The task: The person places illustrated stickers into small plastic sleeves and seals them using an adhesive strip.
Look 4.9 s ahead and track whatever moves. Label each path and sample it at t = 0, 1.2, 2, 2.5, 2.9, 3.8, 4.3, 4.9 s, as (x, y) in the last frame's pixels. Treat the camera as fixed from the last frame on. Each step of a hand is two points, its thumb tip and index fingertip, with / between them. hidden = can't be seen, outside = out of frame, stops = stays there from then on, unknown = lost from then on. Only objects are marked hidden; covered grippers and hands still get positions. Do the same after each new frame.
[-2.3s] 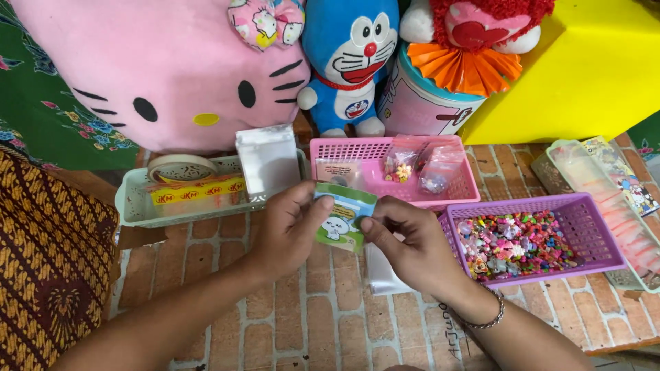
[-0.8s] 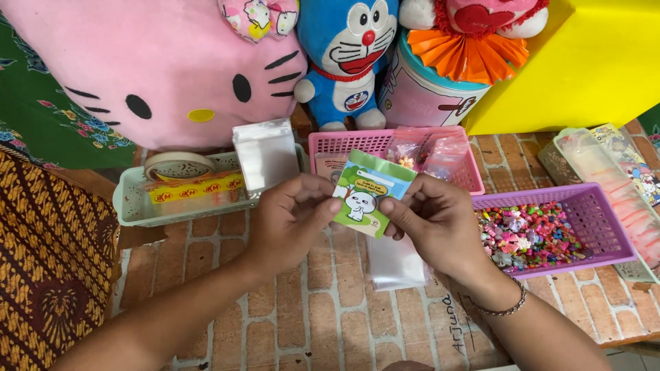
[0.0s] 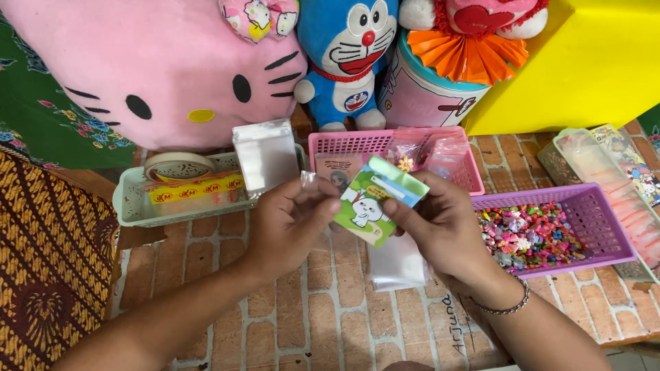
green cartoon sticker: (378, 201) (408, 175) (385, 191) (375, 195) (364, 207) (347, 223) (347, 223) (352, 229)
clear plastic sleeve: (332, 205) (338, 234) (340, 228) (341, 226) (344, 224) (341, 224) (341, 223) (347, 229)
left hand: (342, 206)/(341, 194) (345, 210)/(345, 204) (348, 208)/(352, 204) (343, 210)/(345, 214) (348, 210)/(351, 219) (350, 220)/(349, 213) (354, 225)/(349, 217) (362, 235)/(359, 219)
right hand: (386, 206)/(389, 193) (416, 180)/(429, 179) (394, 194)/(401, 193) (411, 185)/(407, 184) (387, 197)/(385, 195) (374, 212)/(376, 216) (377, 211)/(379, 215) (377, 209)/(381, 214)

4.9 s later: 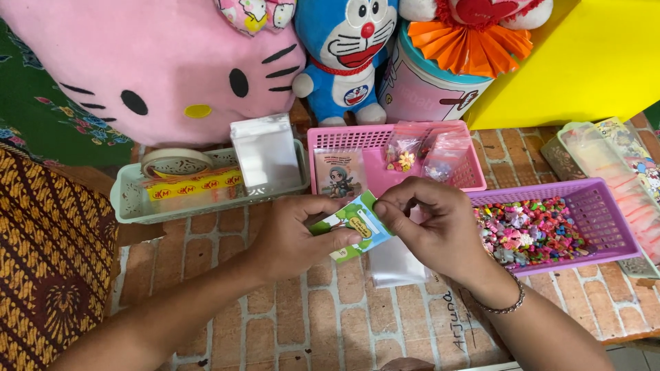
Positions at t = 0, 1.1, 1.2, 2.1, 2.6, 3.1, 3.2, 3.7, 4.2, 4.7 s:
clear plastic sleeve: (346, 227) (346, 234) (344, 234) (349, 219) (349, 223) (355, 219) (355, 220) (353, 226) (358, 230) (361, 230)
left hand: (361, 232)/(359, 217) (359, 241)/(355, 224) (360, 240)/(357, 224) (347, 219)/(349, 212) (341, 204)/(349, 210) (348, 200)/(354, 206) (344, 198)/(354, 205) (347, 200)/(359, 204) (354, 205)/(365, 205) (356, 206)/(370, 204)
right hand: (377, 206)/(380, 211) (377, 218)/(371, 217) (371, 217)/(365, 212) (376, 213)/(373, 196) (371, 212)/(369, 200) (374, 214)/(376, 197) (375, 212)/(376, 200) (371, 223)/(373, 206) (373, 216)/(374, 212) (377, 209)/(380, 211)

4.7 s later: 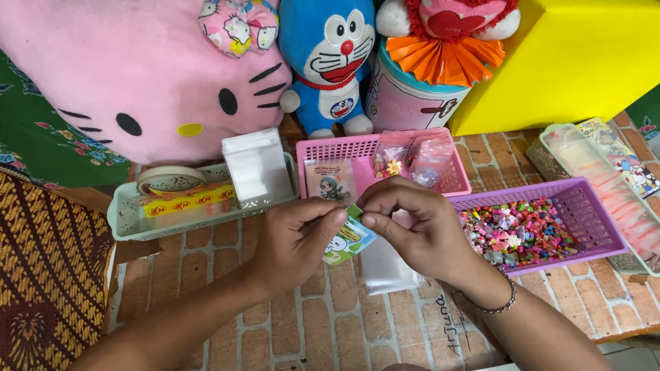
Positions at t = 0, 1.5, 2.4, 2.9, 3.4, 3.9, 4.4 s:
green cartoon sticker: (345, 236) (339, 227) (349, 225) (362, 208) (353, 197) (336, 168) (335, 185)
clear plastic sleeve: (345, 236) (339, 227) (350, 220) (360, 206) (353, 195) (336, 167) (335, 184)
left hand: (340, 213)/(355, 211) (335, 202)/(344, 202) (343, 210)/(345, 213) (331, 200)/(310, 189) (327, 190)/(321, 178) (311, 165)/(315, 157) (328, 182)/(321, 177)
right hand: (359, 215)/(363, 217) (363, 210)/(363, 203) (356, 217)/(351, 203) (388, 192)/(371, 206) (378, 191)/(382, 187) (360, 164)/(370, 139) (345, 186)/(342, 181)

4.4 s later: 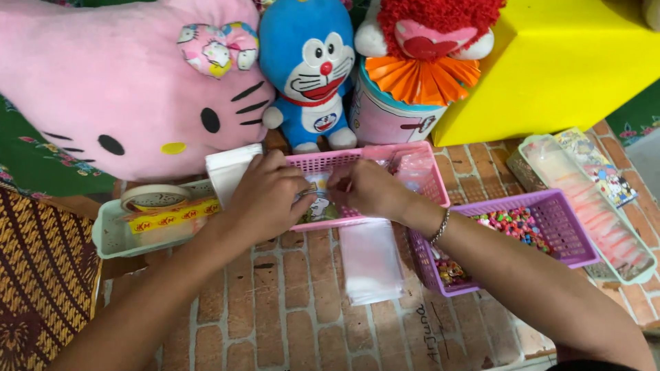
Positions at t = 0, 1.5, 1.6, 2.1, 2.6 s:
left hand: (311, 199)/(305, 193) (508, 301)/(521, 211) (511, 303)/(519, 208) (480, 266)/(496, 226) (370, 290)/(354, 247)
right hand: (328, 202)/(326, 196) (522, 226)/(525, 211) (525, 227)/(524, 214) (478, 236)/(474, 230) (385, 252)/(379, 245)

